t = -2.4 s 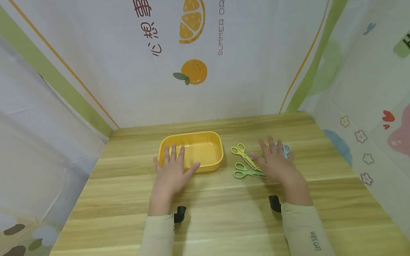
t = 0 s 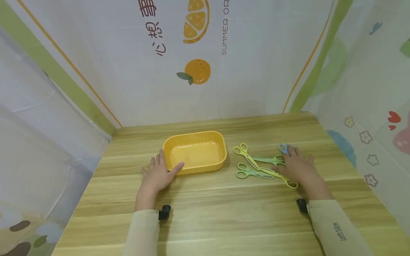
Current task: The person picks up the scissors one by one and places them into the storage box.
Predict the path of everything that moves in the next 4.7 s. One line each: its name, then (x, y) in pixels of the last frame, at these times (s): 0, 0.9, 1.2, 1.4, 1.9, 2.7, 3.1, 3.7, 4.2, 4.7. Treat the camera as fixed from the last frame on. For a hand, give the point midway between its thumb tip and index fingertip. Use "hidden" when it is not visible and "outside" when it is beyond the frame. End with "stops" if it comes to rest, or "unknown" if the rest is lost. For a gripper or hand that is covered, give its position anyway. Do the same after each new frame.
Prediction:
green scissors: (269, 160) (269, 158) (275, 153) (274, 149) (260, 141) (223, 137) (212, 143) (205, 154) (205, 157) (209, 166)
right hand: (275, 160) (277, 157) (281, 151) (280, 148) (267, 139) (231, 134) (218, 139) (210, 149) (207, 154) (206, 149)

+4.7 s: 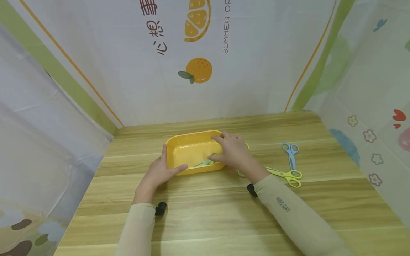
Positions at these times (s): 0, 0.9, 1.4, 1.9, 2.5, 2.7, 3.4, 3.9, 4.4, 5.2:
blue scissors: (291, 155) (291, 155) (291, 155) (291, 155) (292, 156) (292, 156) (291, 152) (276, 142) (247, 131) (202, 137)
right hand: (207, 148) (255, 151) (273, 144) (287, 142) (289, 151) (290, 153) (286, 144) (269, 133) (240, 122) (192, 131)

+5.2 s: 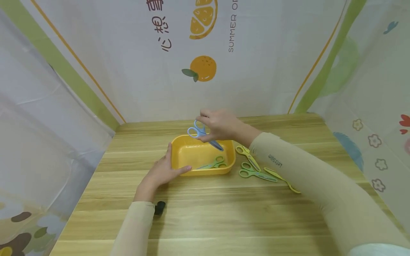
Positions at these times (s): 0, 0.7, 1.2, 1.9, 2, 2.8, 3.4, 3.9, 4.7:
blue scissors: (205, 137) (195, 155) (194, 162) (195, 166) stops
right hand: (195, 130) (184, 152) (184, 160) (180, 155) (181, 152) (200, 136) (212, 134) (232, 139) (279, 164)

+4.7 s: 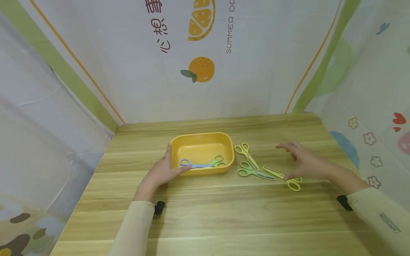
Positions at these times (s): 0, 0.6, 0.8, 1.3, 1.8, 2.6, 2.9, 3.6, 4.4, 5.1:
yellow scissors: (283, 177) (283, 177) (283, 177) (284, 177) (288, 175) (271, 152) (254, 147) (232, 140) (223, 136) (210, 138)
right hand: (277, 163) (287, 185) (287, 185) (288, 186) (291, 184) (273, 161) (258, 155) (236, 148) (225, 144) (212, 146)

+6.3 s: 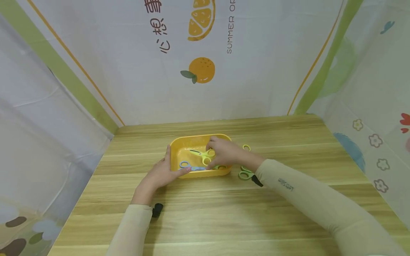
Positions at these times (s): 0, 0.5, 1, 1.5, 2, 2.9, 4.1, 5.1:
yellow scissors: (202, 154) (199, 157) (194, 155) stops
yellow scissors: (246, 148) (246, 148) (246, 148) (246, 148) (246, 148) (246, 148) (248, 156) (256, 153)
right hand: (203, 161) (200, 162) (194, 162) (191, 155) (192, 147) (214, 143) (247, 158) (256, 160)

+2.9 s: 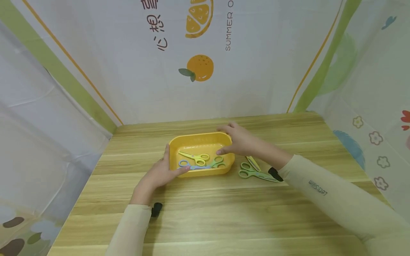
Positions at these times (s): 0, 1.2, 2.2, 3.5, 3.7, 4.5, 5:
yellow scissors: (250, 160) (247, 156) (256, 153) (259, 154) (261, 153) (261, 137) (248, 133)
right hand: (213, 142) (247, 157) (255, 158) (260, 160) (260, 159) (260, 144) (248, 141)

